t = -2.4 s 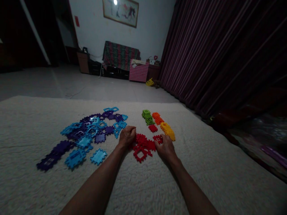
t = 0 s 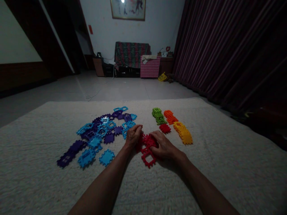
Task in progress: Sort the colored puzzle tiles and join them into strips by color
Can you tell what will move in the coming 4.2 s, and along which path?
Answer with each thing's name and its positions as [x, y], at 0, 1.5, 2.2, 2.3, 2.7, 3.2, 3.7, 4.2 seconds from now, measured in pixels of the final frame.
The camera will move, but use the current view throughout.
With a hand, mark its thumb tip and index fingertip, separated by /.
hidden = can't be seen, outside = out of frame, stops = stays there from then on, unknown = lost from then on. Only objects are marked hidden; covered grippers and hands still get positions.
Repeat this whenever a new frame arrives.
red patterned square tile: [150, 142] [163, 138] [166, 124] [166, 123] [164, 124] [163, 125] [165, 125] [165, 127]
left hand: [140, 127]/[143, 127] [142, 129]/[144, 128] [145, 129]/[149, 127] [152, 130]/[155, 125] [160, 131]/[160, 125] [161, 130]/[158, 120] [160, 131]/[160, 119] [160, 132]/[161, 119]
right hand: [153, 146]/[148, 137] [163, 139]/[165, 135] [164, 125]/[166, 120] [163, 124]/[166, 119] [162, 125]/[164, 119] [161, 126]/[164, 121] [164, 126]/[165, 121] [162, 128]/[164, 122]

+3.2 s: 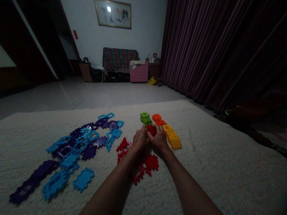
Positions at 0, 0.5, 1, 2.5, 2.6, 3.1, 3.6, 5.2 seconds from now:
solid red square tile: [152, 162] [152, 162] [152, 162] [152, 162] [152, 162] [152, 162] [152, 162] [155, 150]
red patterned square tile: [151, 130] [153, 131] [153, 133] [152, 134] [152, 133] [153, 136] stops
left hand: [149, 136]/[146, 125] [149, 138]/[148, 124] [148, 139]/[149, 124] [141, 129]/[141, 128] [133, 131]/[133, 130] [115, 158]/[119, 155] [117, 158]/[123, 148] [121, 146]/[126, 143]
right hand: [149, 132]/[151, 126] [152, 132]/[153, 126] [151, 134]/[152, 128] [150, 136]/[152, 129] [150, 136]/[152, 129] [129, 151]/[129, 138] [120, 160]/[123, 148] [155, 156]/[150, 146]

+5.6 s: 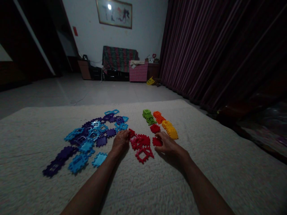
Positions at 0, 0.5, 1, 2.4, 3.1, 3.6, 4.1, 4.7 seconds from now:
solid red square tile: [157, 142] [156, 134] [154, 127] hidden hidden hidden hidden hidden
solid red square tile: [144, 140] [144, 140] [144, 140] hidden hidden [153, 128] [156, 127] [156, 127]

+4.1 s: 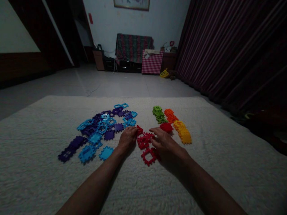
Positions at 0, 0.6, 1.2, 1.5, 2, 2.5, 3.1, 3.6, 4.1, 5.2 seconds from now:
red window tile: [149, 137] [149, 141] [151, 140] [151, 140] [154, 144] [155, 143] [155, 143] [154, 142] [158, 140] [167, 132]
right hand: [154, 139]/[149, 131] [154, 141]/[151, 138] [152, 143]/[150, 135] [157, 141]/[154, 138] [155, 147]/[152, 135] [159, 141]/[155, 132] [170, 130]/[164, 123] [158, 140]/[153, 133] [157, 145]/[155, 133] [166, 132]/[171, 125]

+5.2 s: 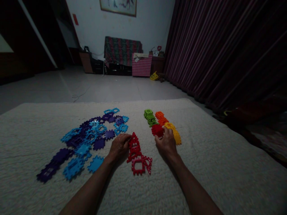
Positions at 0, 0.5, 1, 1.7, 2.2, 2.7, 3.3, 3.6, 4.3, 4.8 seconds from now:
red square frame tile: [135, 146] [135, 146] [136, 147] [134, 146] [141, 143] [143, 143] [158, 137] hidden hidden hidden
left hand: [128, 139]/[132, 138] [128, 139]/[132, 138] [132, 143]/[135, 139] [129, 139]/[133, 138] [130, 140]/[133, 138] [130, 140]/[134, 138] [130, 140]/[134, 139] [130, 140]/[134, 139] [127, 139]/[132, 139] [125, 140]/[127, 142]
right hand: [157, 135]/[162, 127] [157, 134]/[163, 128] [144, 146]/[142, 145] [136, 145]/[136, 143] [146, 143]/[144, 140] [140, 145]/[143, 137] [155, 136]/[162, 127] [155, 136]/[162, 128] [148, 144]/[144, 140] [148, 143]/[144, 141]

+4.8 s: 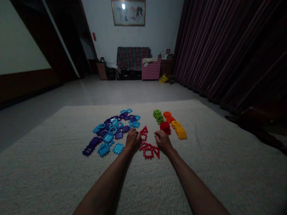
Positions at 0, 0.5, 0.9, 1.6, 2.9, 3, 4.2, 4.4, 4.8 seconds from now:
red square frame tile: [143, 137] [144, 137] [151, 136] [153, 135] hidden hidden hidden hidden hidden
red triangle tile: [157, 152] [157, 152] [157, 152] [157, 152] [157, 152] [157, 152] [150, 146] [149, 146] [148, 142]
left hand: [138, 133]/[140, 135] [140, 136]/[139, 136] [149, 135]/[147, 136] [150, 137]/[151, 136] [138, 130]/[139, 127] [137, 130]/[139, 128] [147, 149]/[148, 144] [146, 142]/[146, 139] [144, 138]/[145, 135]
right hand: [157, 135]/[154, 134] [154, 138]/[151, 136] [152, 136]/[150, 132] [152, 138]/[154, 128] [153, 138]/[151, 139] [153, 137]/[151, 139] [154, 145]/[151, 142] [154, 145]/[152, 141] [157, 146]/[151, 142]

